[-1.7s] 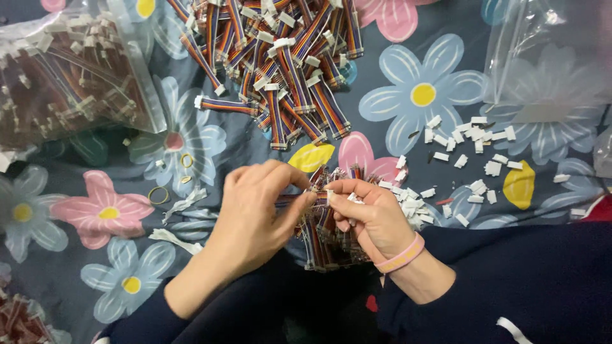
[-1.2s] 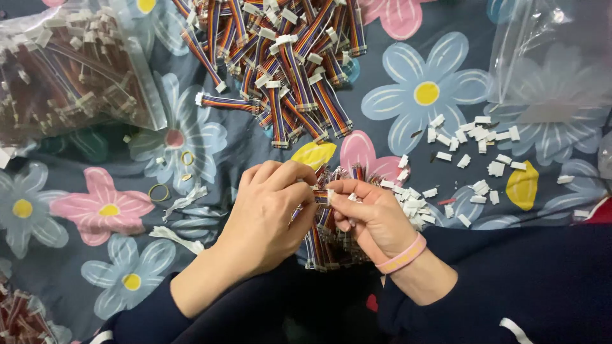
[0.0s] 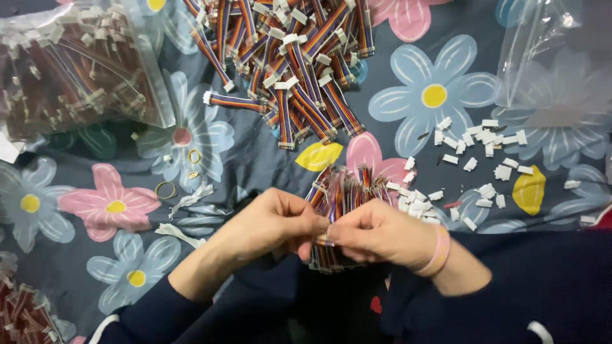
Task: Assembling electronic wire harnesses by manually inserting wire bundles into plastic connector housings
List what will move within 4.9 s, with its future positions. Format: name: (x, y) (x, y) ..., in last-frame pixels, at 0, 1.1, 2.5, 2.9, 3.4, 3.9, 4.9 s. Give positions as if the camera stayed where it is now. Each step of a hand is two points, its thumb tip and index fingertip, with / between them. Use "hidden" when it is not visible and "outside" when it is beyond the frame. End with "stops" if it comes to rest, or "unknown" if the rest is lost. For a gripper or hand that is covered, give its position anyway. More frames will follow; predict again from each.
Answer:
multicolored ribbon cable: (323, 239) (316, 212) (342, 205) (329, 189) (330, 210) (329, 212) (322, 220)
left hand: (327, 225)/(319, 242) (322, 192)/(336, 188) (343, 213)/(344, 221) (318, 184)/(327, 181) (326, 215)/(328, 231) (327, 220)/(334, 230) (323, 229)/(321, 239)
right hand: (327, 234)/(344, 259) (333, 222)/(325, 223) (339, 190)/(336, 194) (358, 186)/(332, 168) (339, 198)/(332, 193) (340, 218)/(321, 220) (338, 217)/(327, 207)

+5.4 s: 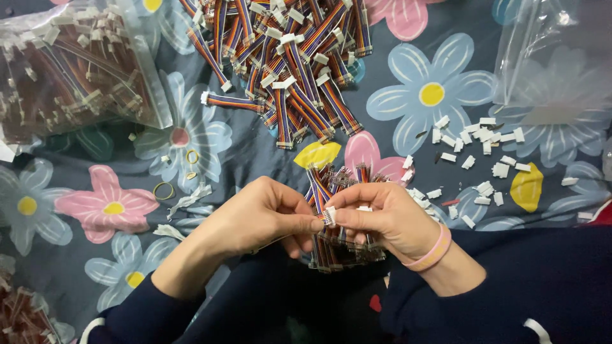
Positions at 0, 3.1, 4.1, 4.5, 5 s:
multicolored ribbon cable: (318, 221) hidden (319, 215) (323, 208) (323, 203)
white plastic connector housing: (331, 216) hidden (335, 210) (335, 201) (336, 200)
left hand: (323, 228)/(319, 234) (310, 221)/(309, 226) (314, 206)/(318, 205) (312, 202)/(307, 208) (313, 205)/(305, 213)

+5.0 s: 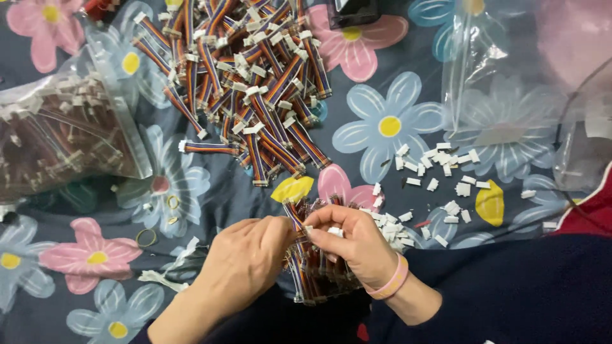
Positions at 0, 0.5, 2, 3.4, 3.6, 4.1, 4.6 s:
multicolored ribbon cable: (297, 232) (299, 236) (297, 239) (257, 146) stops
multicolored ribbon cable: hidden hidden hidden (289, 223) (294, 225) (288, 248) (300, 258)
white plastic connector housing: (309, 229) (309, 232) (305, 237) (241, 122) stops
left hand: (286, 236)/(279, 245) (294, 240)/(279, 259) (297, 246)/(277, 264) (298, 236)/(312, 237) (301, 237)/(314, 237) (292, 234)/(307, 255) (313, 257)/(323, 274)
right hand: (307, 232)/(305, 228) (307, 234)/(306, 230) (304, 242)/(302, 235) (299, 261)/(310, 278) (300, 264)/(315, 283) (310, 225)/(304, 233) (298, 233)/(294, 239)

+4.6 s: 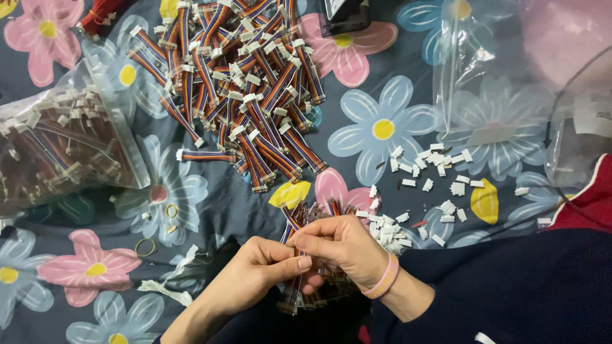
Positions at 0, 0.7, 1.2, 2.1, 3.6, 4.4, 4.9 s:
multicolored ribbon cable: (297, 266) (307, 245) (290, 238) (303, 266) (294, 261) stops
left hand: (310, 264)/(320, 281) (300, 243)/(308, 250) (286, 245)/(297, 255) (296, 273)/(300, 286) (291, 268)/(291, 273) (293, 274)/(293, 282) (289, 268)/(288, 277)
right hand: (295, 240)/(291, 247) (303, 223)/(294, 228) (310, 224)/(297, 218) (296, 249)/(293, 253) (306, 257)/(299, 244) (303, 256)/(299, 248) (302, 257)/(299, 249)

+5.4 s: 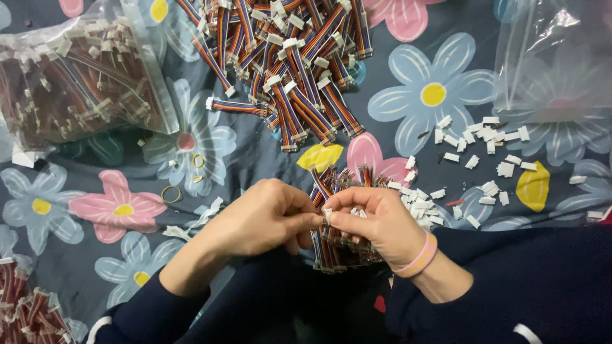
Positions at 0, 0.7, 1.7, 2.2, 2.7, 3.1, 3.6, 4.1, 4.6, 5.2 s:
multicolored ribbon cable: (320, 219) (323, 208) (303, 115) stops
multicolored ribbon cable: hidden hidden (325, 187) (316, 193) (339, 221) (307, 188) (333, 209) (330, 216) stops
white plastic connector housing: (328, 215) (330, 206) (287, 87) stops
handful of white connector housings: (359, 212) (359, 213) hidden hidden hidden (349, 192) hidden hidden hidden hidden
left hand: (318, 222)/(317, 236) (315, 212)/(309, 232) (330, 179)/(314, 201) (312, 173)/(329, 174) (346, 220)/(352, 236) (313, 173)/(325, 177) (331, 215)/(338, 228) (330, 224)/(338, 236) (323, 224)/(324, 231) (324, 222)/(324, 230)
right hand: (327, 218)/(326, 208) (328, 212)/(328, 202) (334, 212)/(356, 228) (316, 225)/(343, 247) (341, 191)/(327, 195) (349, 194)/(330, 171) (340, 192)/(331, 180) (337, 206)/(328, 208) (343, 212)/(334, 205) (342, 212)/(332, 203)

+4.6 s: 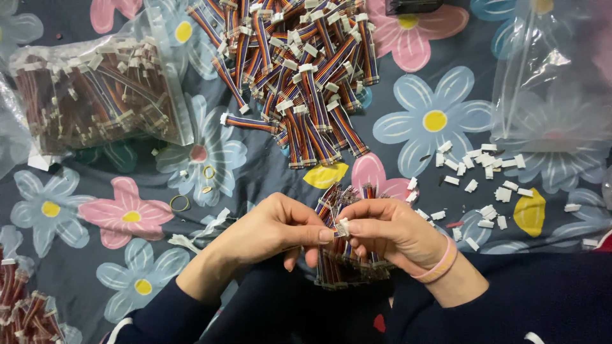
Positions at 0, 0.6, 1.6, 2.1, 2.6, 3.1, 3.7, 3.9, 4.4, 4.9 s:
multicolored ribbon cable: (334, 233) (333, 231) (329, 226) (326, 220) (327, 219) (332, 212) (341, 203) (344, 200) (337, 131) (360, 72)
white plastic connector housing: (343, 226) (342, 227) (337, 222) (336, 218) (336, 218) (340, 212) hidden hidden hidden (340, 60)
left hand: (331, 239)/(330, 246) (332, 237)/(331, 245) (332, 236)/(328, 245) (327, 229)/(327, 248) (328, 223)/(304, 233) (331, 215)/(313, 223) (327, 212)/(326, 210) (328, 216)/(327, 208) (313, 169)/(308, 155) (331, 218)/(313, 216)
right hand: (348, 229)/(339, 222) (348, 228)/(338, 219) (336, 225)/(335, 217) (336, 223)/(333, 216) (337, 223)/(335, 216) (341, 216)/(337, 208) (349, 214)/(342, 209) (357, 211)/(351, 200) (372, 180)/(362, 181) (385, 175)/(377, 178)

